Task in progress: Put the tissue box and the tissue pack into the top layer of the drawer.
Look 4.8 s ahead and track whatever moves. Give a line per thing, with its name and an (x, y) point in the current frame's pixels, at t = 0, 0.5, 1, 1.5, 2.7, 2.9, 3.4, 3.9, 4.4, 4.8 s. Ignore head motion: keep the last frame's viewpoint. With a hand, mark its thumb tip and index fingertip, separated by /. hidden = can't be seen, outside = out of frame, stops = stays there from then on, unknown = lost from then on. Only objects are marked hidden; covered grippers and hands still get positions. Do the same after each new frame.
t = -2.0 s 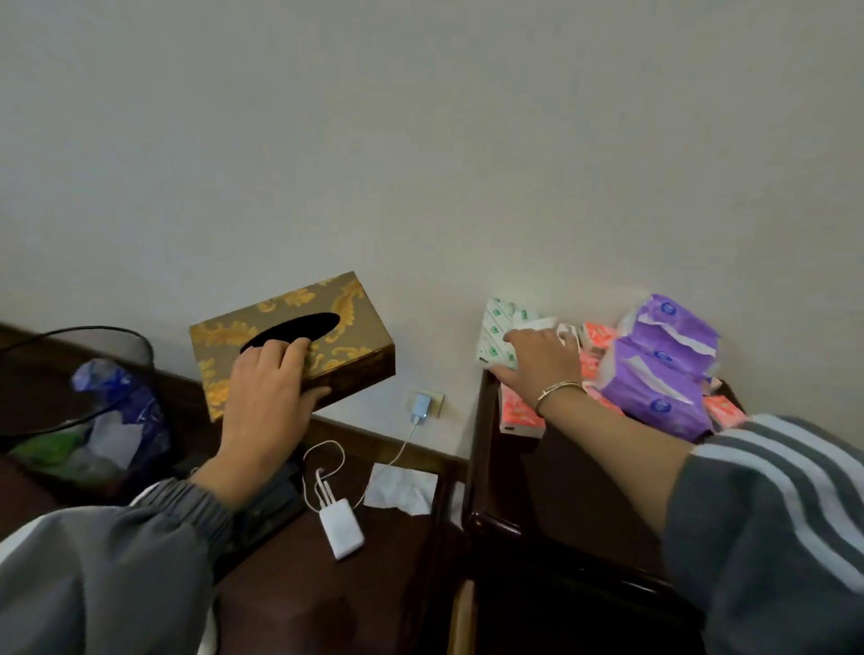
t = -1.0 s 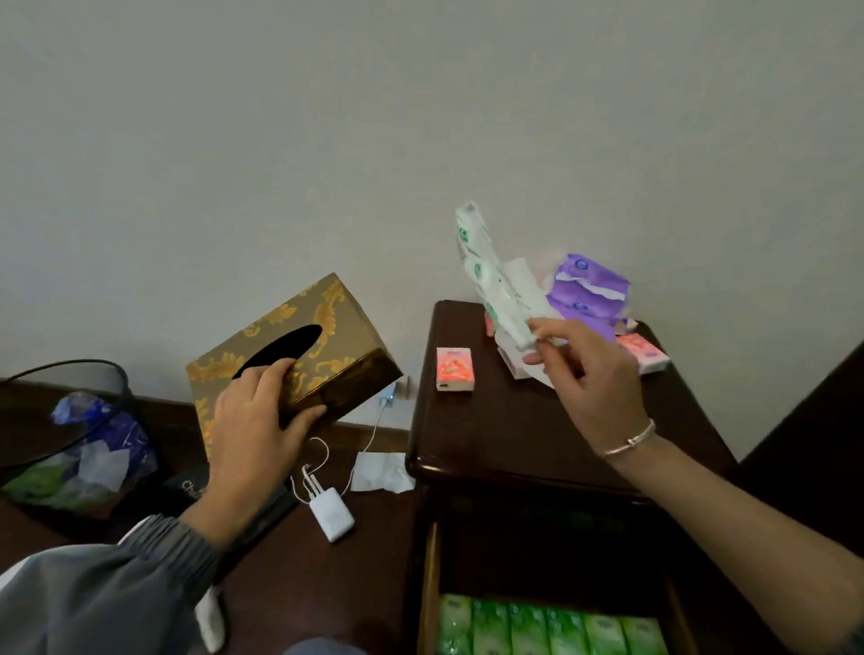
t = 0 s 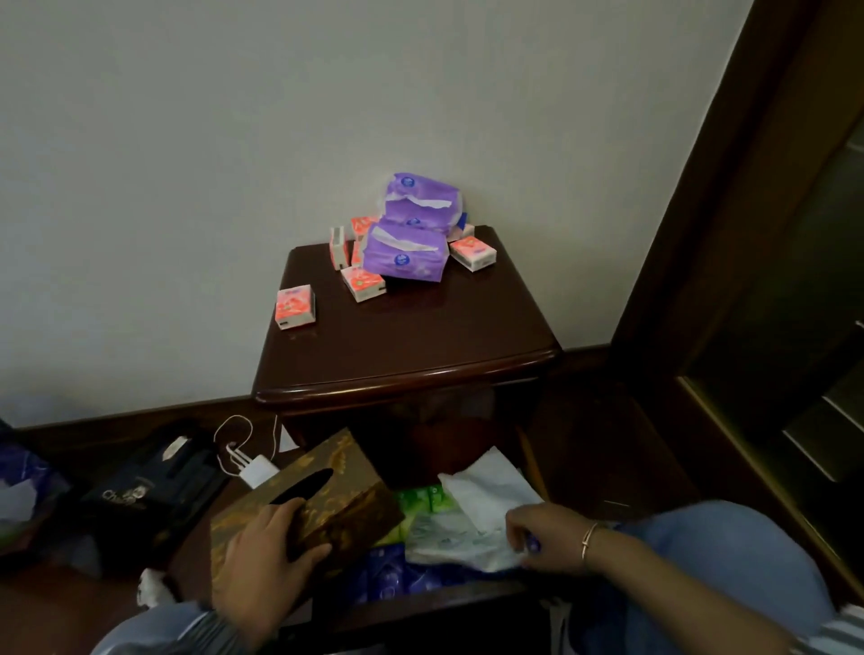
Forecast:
gold patterned tissue box: (308, 516) (362, 501) (371, 473) (384, 476) (385, 466) (386, 464) (388, 460) (387, 466) stops
white and green tissue pack: (466, 531) (469, 550) stops
left hand: (331, 539)/(308, 491) (373, 555)/(366, 499) (375, 504)/(358, 451) (346, 499)/(314, 478) (333, 487)/(319, 462) (332, 493)/(318, 462) (339, 499)/(322, 459) (339, 496)/(329, 455) (335, 501)/(335, 449) (335, 503)/(335, 451)
right hand: (524, 557)/(514, 545) (434, 505)/(435, 515) (429, 469)/(435, 481) (445, 464)/(453, 483) (440, 464)/(426, 447) (439, 466)/(425, 444) (438, 471)/(428, 444) (439, 473)/(434, 452) (438, 467)/(432, 437) (437, 464)/(432, 455)

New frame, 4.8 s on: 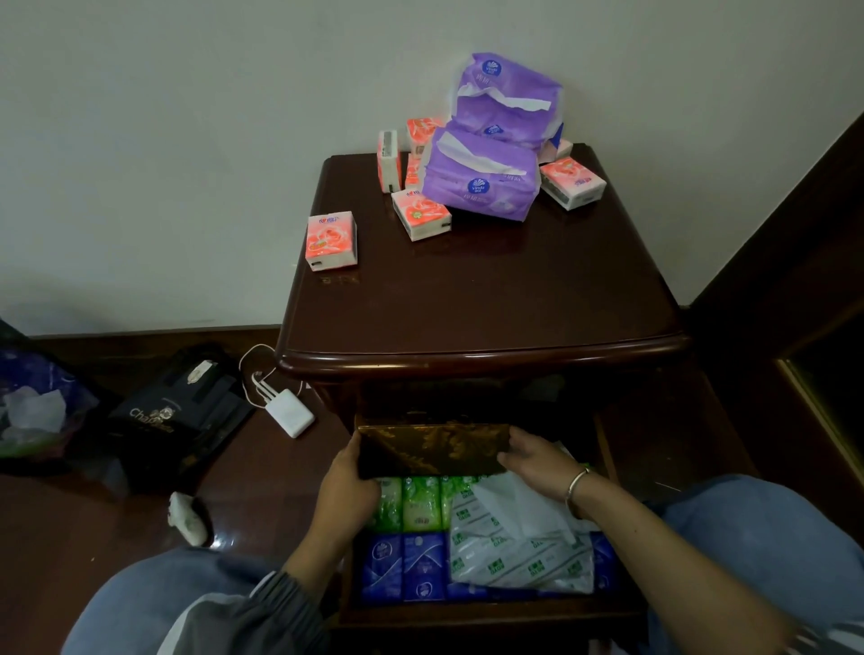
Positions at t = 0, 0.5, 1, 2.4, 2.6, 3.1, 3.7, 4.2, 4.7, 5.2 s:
gold patterned tissue box: (433, 450) (431, 443) (431, 441) (430, 430) stops
white and green tissue pack: (520, 540) (520, 540) (520, 540) (519, 531) (521, 532) (517, 534) (511, 494) (513, 497) (553, 454) (540, 437)
left hand: (372, 484)/(373, 421) (377, 474)/(377, 418) (376, 470)/(361, 412) (421, 483)/(412, 438) (450, 494)/(441, 470) (478, 549)/(481, 543) (501, 502)/(496, 493) (484, 472)/(480, 457) (437, 461)/(441, 455) (400, 474)/(408, 467)
right hand: (495, 453)/(487, 437) (511, 449)/(506, 414) (521, 464)/(504, 415) (522, 512)/(523, 461) (534, 544)/(528, 484) (513, 575)/(498, 545) (501, 529)/(489, 505) (534, 511)/(535, 505) (561, 483)/(571, 477) (558, 456)/(558, 459)

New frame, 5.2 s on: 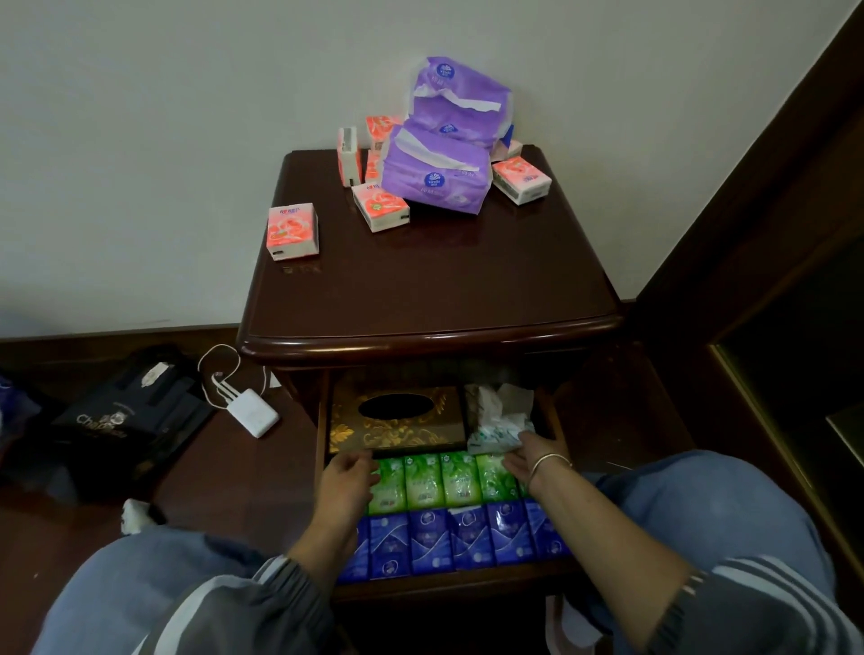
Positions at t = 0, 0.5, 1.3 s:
left hand: (365, 457)/(373, 451) (331, 480)/(316, 474) (330, 446)/(297, 426)
right hand: (514, 435)/(515, 439) (509, 448)/(505, 441) (567, 409)/(590, 386)

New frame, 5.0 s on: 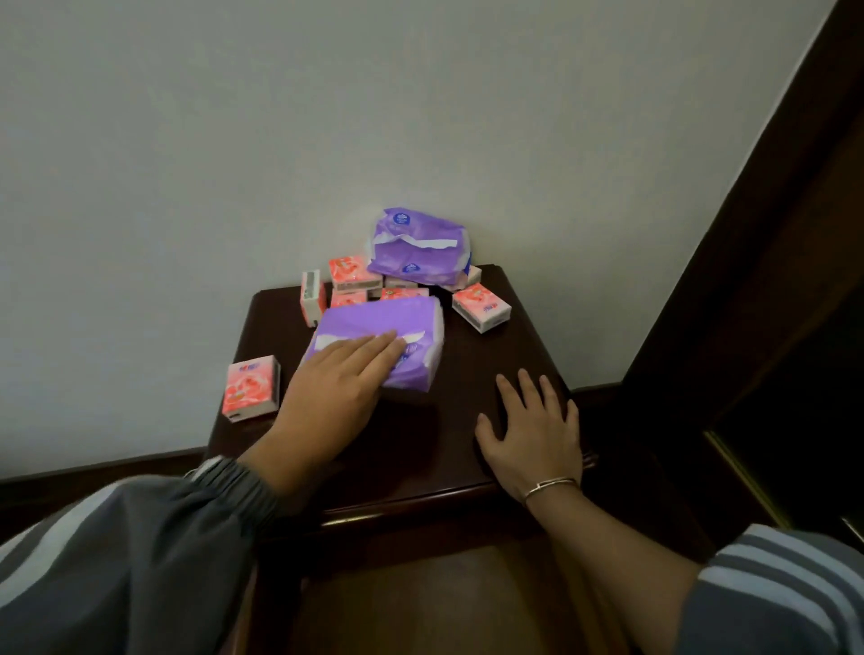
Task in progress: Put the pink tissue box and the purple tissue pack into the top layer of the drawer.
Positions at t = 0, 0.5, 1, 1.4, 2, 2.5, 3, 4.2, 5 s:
purple tissue pack: (378, 343) (348, 426) (347, 423) (353, 423) (344, 415) (316, 455) (82, 643) (158, 626) (480, 593)
pink pocket tissue pack: (481, 307) (481, 307) (462, 320) (393, 302) (424, 334) (484, 411) outside outside outside
left hand: (373, 376)/(392, 342) (384, 468)/(385, 415) (387, 464)/(383, 416) (388, 463)/(385, 409) (381, 455)/(371, 390) (352, 479)/(352, 417) outside/(70, 620) outside outside/(322, 615)
right hand: (482, 415)/(501, 374) (494, 399)/(501, 374) (461, 341)/(475, 316) (395, 327)/(398, 295) (425, 364)/(438, 314) (470, 454)/(502, 403) outside outside outside/(525, 610)

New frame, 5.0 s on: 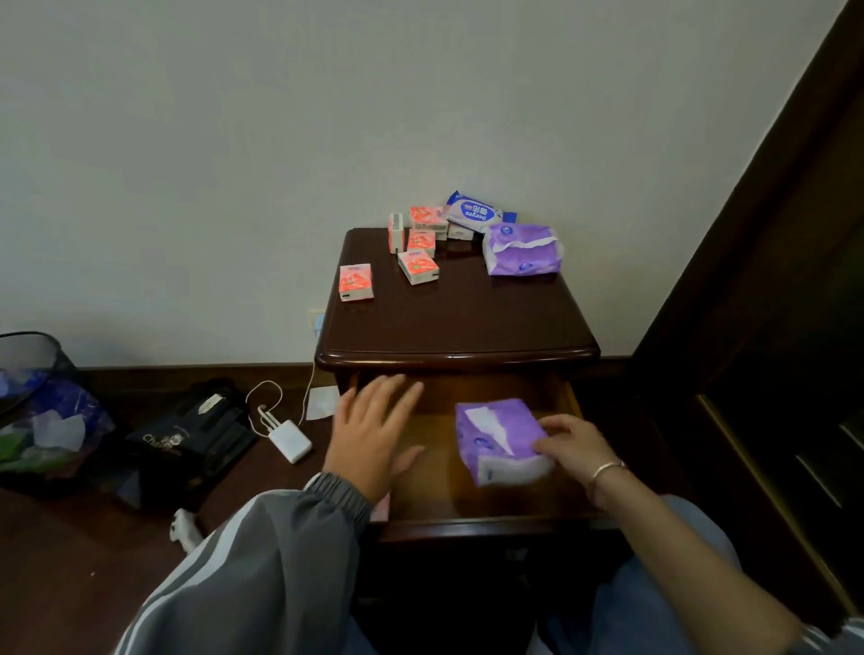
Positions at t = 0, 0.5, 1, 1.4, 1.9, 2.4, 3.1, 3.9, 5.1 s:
purple tissue pack: (501, 440) (523, 454) (543, 454) stops
pink pocket tissue pack: (419, 266) (419, 266) (419, 266) (419, 266) (419, 266) (432, 257) (366, 289) stops
pink pocket tissue pack: (396, 232) (396, 232) (396, 232) (396, 232) (396, 232) (396, 232) (396, 232) (411, 270) (433, 271)
pink pocket tissue pack: (428, 217) (428, 217) (428, 217) (428, 217) (428, 217) (428, 217) (428, 217) (439, 253) (423, 260)
left hand: (418, 453)/(413, 390) (363, 438)/(348, 427) (343, 413)/(330, 406) (346, 320)/(335, 293) (390, 282)/(364, 256) (450, 265)/(419, 243) (373, 305)/(360, 274) stops
right hand: (530, 448)/(534, 428) (483, 487)/(488, 429) (490, 428)/(493, 388) (502, 303)/(517, 284) (502, 305)/(516, 286) (501, 304)/(515, 283) (440, 252)/(448, 240) (411, 293)/(402, 258) (420, 263)/(437, 262)

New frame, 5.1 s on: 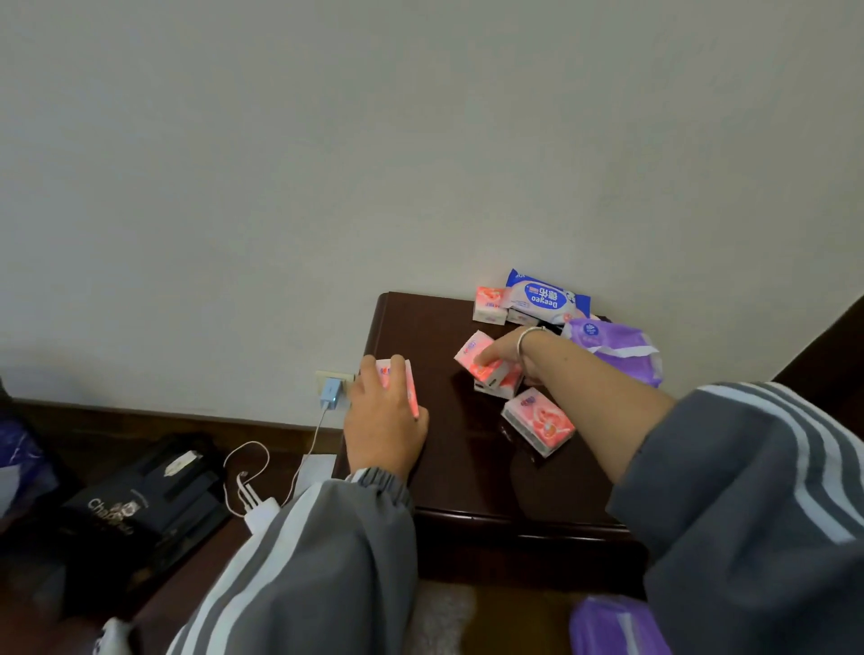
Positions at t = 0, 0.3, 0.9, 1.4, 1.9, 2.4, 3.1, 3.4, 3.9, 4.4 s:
pink pocket tissue pack: (385, 375) (384, 376) (358, 561) outside outside outside outside outside (419, 639) (408, 654)
pink pocket tissue pack: (409, 388) (408, 389) (379, 525) (363, 654) outside outside outside outside outside (500, 649)
pink pocket tissue pack: (498, 380) (476, 380) outside outside outside outside hidden hidden hidden hidden
pink pocket tissue pack: (479, 355) (467, 359) (553, 621) outside outside outside outside outside stops
left hand: (414, 410)/(399, 366) (412, 409)/(399, 365) (393, 554)/(346, 502) outside/(328, 627) outside/(327, 628) outside/(329, 628) outside/(338, 632) outside outside/(420, 559) (415, 638)/(407, 603)
right hand: (480, 364)/(497, 360) (464, 368)/(477, 333) (552, 643)/(559, 601) outside outside outside outside outside (541, 650)/(544, 633) (520, 636)/(524, 602)

